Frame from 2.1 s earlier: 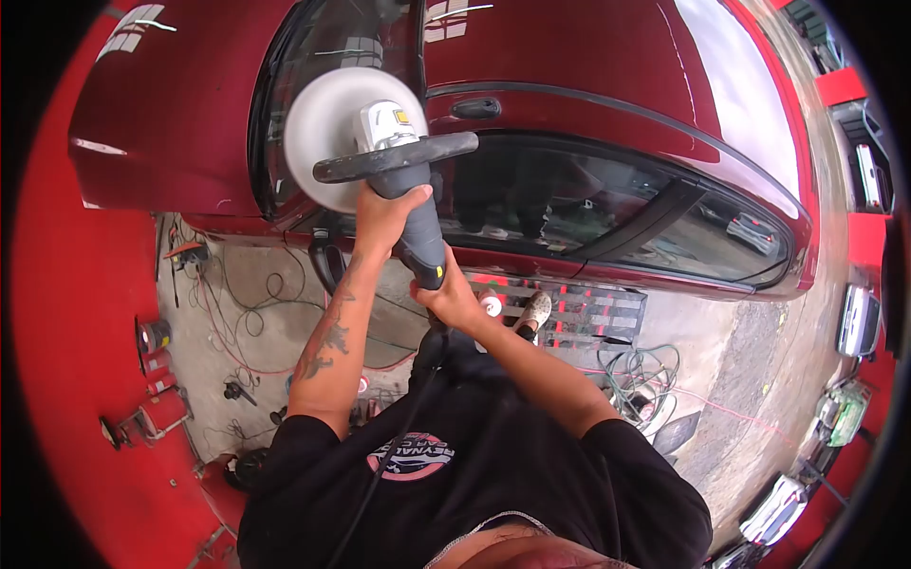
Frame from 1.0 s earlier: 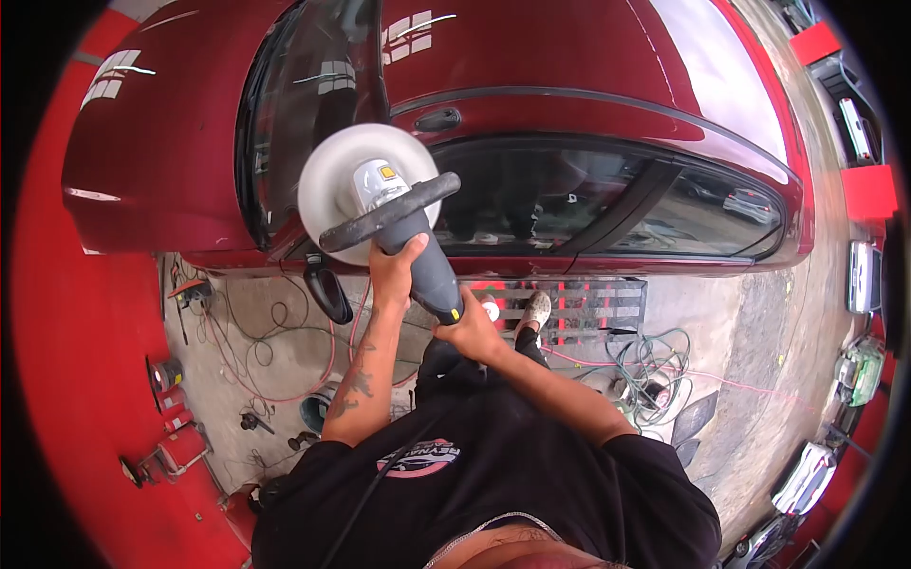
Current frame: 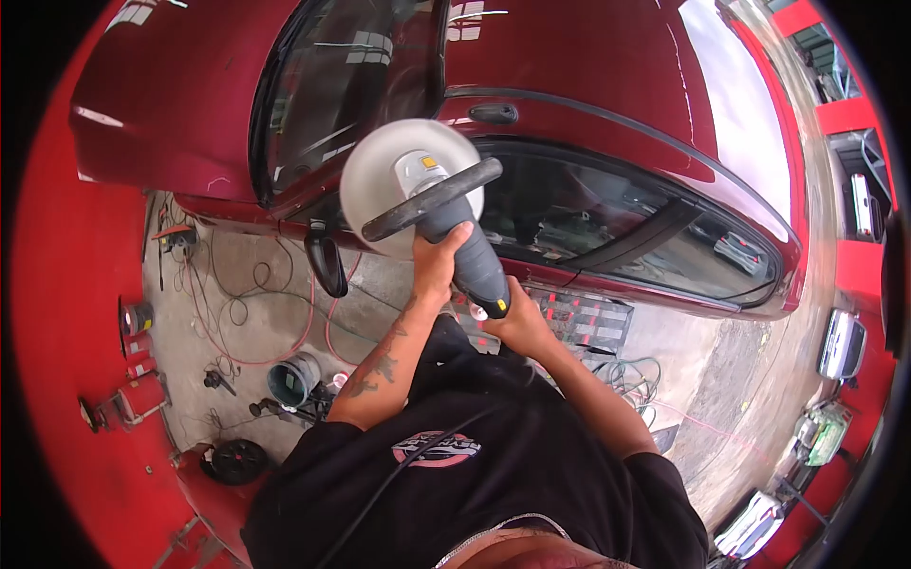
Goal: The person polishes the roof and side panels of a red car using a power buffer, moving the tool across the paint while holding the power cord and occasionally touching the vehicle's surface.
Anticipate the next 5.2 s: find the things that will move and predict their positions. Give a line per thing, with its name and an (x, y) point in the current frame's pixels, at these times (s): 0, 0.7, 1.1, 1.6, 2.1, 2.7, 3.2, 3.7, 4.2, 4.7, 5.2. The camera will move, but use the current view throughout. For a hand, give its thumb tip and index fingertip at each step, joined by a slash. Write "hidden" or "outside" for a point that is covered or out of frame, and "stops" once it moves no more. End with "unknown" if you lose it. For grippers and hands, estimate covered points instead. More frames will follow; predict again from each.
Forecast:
gray corded power buffer with white pad: (437, 205) (414, 105) (453, 94) (384, 125) (399, 157) (496, 216) (622, 162) (563, 102) (486, 79) (597, 113) (589, 202)
left hand: (467, 226)/(450, 210) (420, 141)/(420, 109) (443, 129)/(453, 94) (388, 167)/(390, 131) (417, 190)/(409, 168) (519, 248)/(510, 231) (638, 195)/(636, 186) (571, 115)/(587, 114) (492, 89)/(521, 78) (616, 137)/(617, 122) (612, 226)/(608, 211)
right hand: (485, 324)/(501, 279) (344, 200)/(381, 183) (343, 145)/(386, 140) (328, 222)/(364, 203) (389, 276)/(419, 241) (528, 351)/(547, 310) (621, 305)/(648, 267) (580, 221)/(608, 184) (563, 181)/(572, 132) (641, 242)/(659, 198) (627, 332)/(642, 290)

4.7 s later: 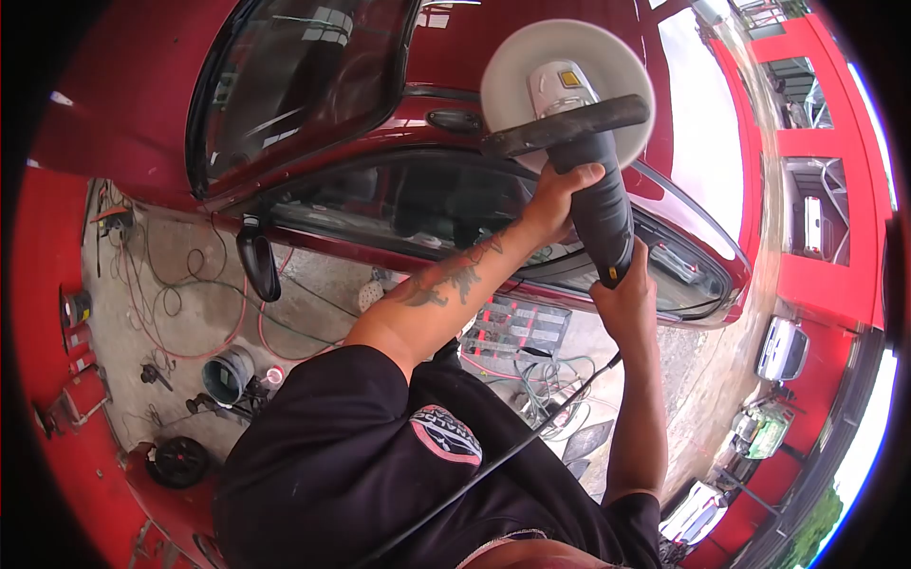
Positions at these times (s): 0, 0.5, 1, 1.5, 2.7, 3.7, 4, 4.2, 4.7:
gray corded power buffer with white pad: (576, 138) (552, 234) (421, 227) (387, 200) (304, 244) (212, 235) (230, 242) (249, 244) (326, 249)
left hand: (596, 170)/(597, 151) (577, 267)/(572, 246) (448, 252)/(445, 233) (408, 222)/(422, 211) (309, 257)/(318, 243) (221, 223)/(230, 228) (236, 239)/(248, 239) (258, 249)/(269, 245) (342, 266)/(346, 254)
right hand: (604, 281)/(627, 237) (580, 370)/(598, 327) (492, 358)/(503, 312) (478, 355)/(495, 301) (361, 337)/(372, 288) (256, 274)/(266, 255) (282, 291)/(291, 261) (309, 307)/(316, 274) (391, 355)/(407, 308)

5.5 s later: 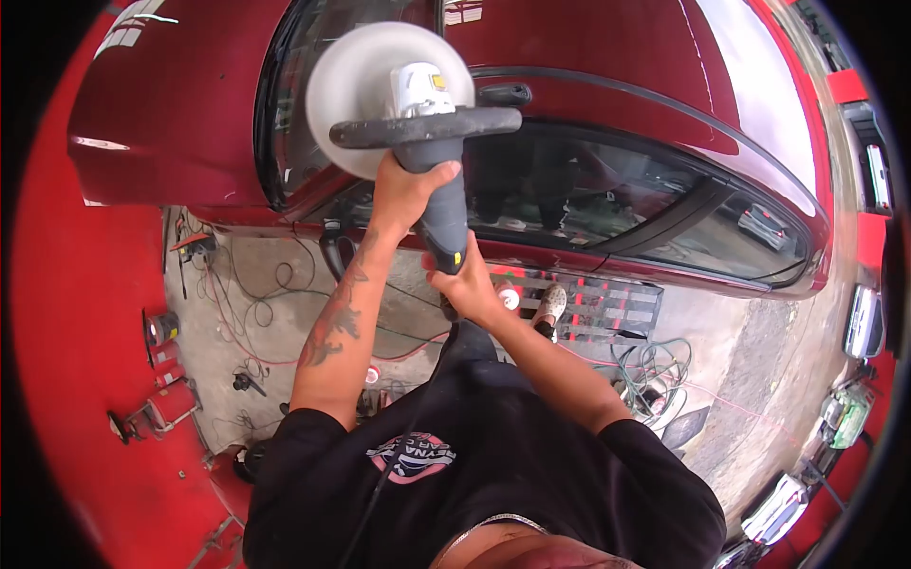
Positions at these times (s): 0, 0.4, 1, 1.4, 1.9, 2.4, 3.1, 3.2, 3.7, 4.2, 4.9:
gray corded power buffer with white pad: (421, 135) (414, 205) (435, 172) (518, 211) (644, 173) (622, 161) (585, 206) (567, 209) (456, 177) (472, 183) (697, 167)
left hand: (452, 167)/(435, 152) (447, 233)/(436, 215) (462, 195)/(444, 174) (543, 239)/(539, 224) (665, 201)/(667, 206) (641, 175)/(656, 184) (618, 235)/(606, 218) (599, 237)/(586, 219) (491, 198)/(469, 181) (500, 202)/(484, 185) (719, 201)/(711, 192)
right hand: (432, 273)/(445, 236) (440, 326)/(457, 290) (471, 302)/(489, 258) (568, 344)/(584, 298) (668, 337)/(691, 288) (702, 323)/(713, 268) (618, 355)/(646, 310) (604, 350)/(632, 303) (512, 304)/(531, 256) (538, 309)/(553, 260) (688, 318)/(724, 273)

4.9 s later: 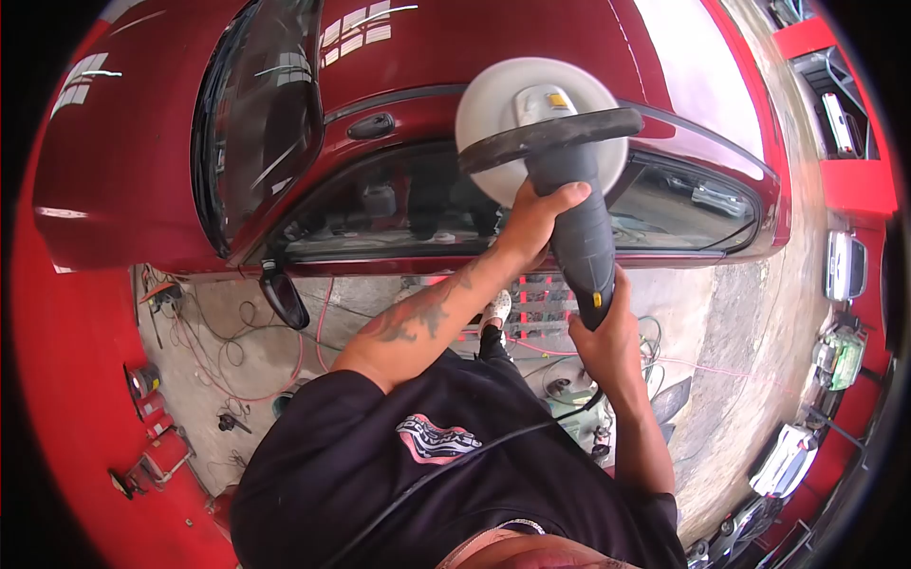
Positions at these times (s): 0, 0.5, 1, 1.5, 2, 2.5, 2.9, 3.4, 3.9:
gray corded power buffer with white pad: (557, 156) (500, 63) (355, 64) (505, 34) (403, 41) (488, 35) (428, 46) (455, 38) (501, 80)
left hand: (582, 188)/(581, 179) (519, 76)/(527, 78) (353, 59)/(385, 62) (527, 32)/(541, 43) (429, 35)/(433, 38) (516, 39)/(508, 39) (460, 51)/(449, 47) (486, 44)/(478, 42) (534, 98)/(514, 86)
right hand: (574, 316)/(614, 261) (527, 201)/(560, 154) (414, 163)/(442, 109) (545, 163)/(582, 118) (471, 144)/(492, 89) (546, 158)/(570, 105) (514, 151)/(523, 91) (525, 153)/(545, 98) (550, 213)/(578, 162)

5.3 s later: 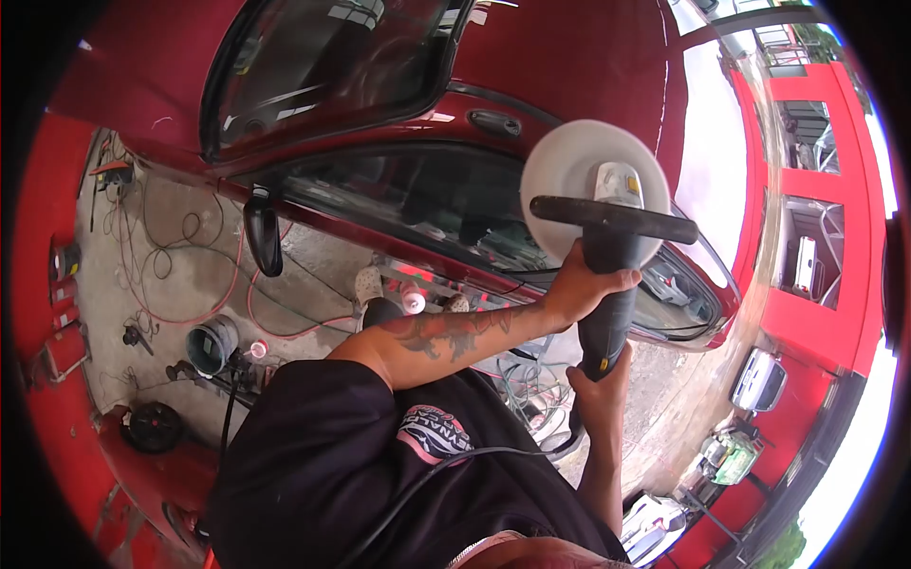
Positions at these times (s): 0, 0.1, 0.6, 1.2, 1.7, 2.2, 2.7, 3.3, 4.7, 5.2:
gray corded power buffer with white pad: (609, 230) (598, 241) (473, 237) (410, 206) (367, 158) (361, 180) (409, 131) (344, 231) (472, 241) (454, 257)
left hand: (635, 273)/(615, 241) (625, 286)/(604, 255) (513, 274)/(482, 252) (448, 255)/(422, 219) (382, 225)/(363, 171) (369, 248)/(347, 193) (437, 193)/(416, 151) (389, 274)/(361, 244) (506, 280)/(485, 252) (481, 279)/(455, 263)
right hand: (572, 368)/(608, 335) (566, 382)/(601, 348) (495, 378)/(520, 329) (404, 337)/(424, 292) (316, 278)/(336, 232) (305, 290)/(323, 250) (342, 255)/(365, 214) (347, 361)/(356, 320) (470, 347)/(485, 313) (474, 341)/(483, 314)

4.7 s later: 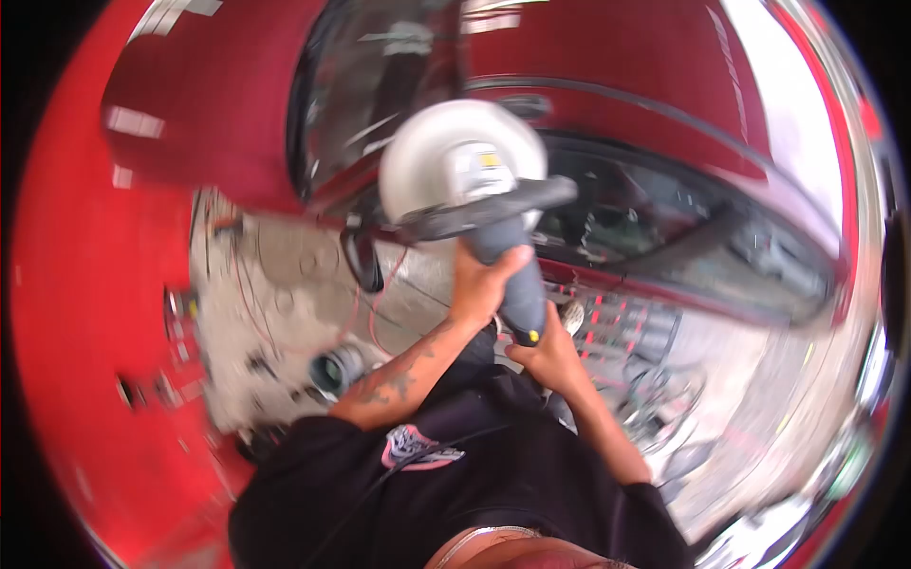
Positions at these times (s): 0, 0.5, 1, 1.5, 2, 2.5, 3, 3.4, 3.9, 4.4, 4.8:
gray corded power buffer with white pad: (487, 213) (496, 243) (374, 238) (333, 235) (325, 237) (329, 237) (331, 238) (334, 235) (325, 230) (290, 211) (251, 194)
left hand: (526, 251)/(503, 223) (523, 262)/(499, 250) (387, 230)/(389, 232) (336, 223)/(346, 228) (325, 230)/(333, 232) (329, 228)/(336, 233) (331, 229)/(338, 232) (336, 225)/(343, 230) (332, 222)/(338, 228) (299, 210)/(308, 214) (251, 202)/(268, 199)
right hand: (511, 348)/(536, 306) (536, 344)/(549, 310) (429, 290)/(438, 269) (371, 264)/(375, 258) (359, 266)/(369, 251) (366, 264)/(373, 249) (370, 267)/(376, 251) (376, 271)/(381, 254) (369, 276)/(381, 256) (331, 286)/(354, 252) (274, 307)/(309, 257)

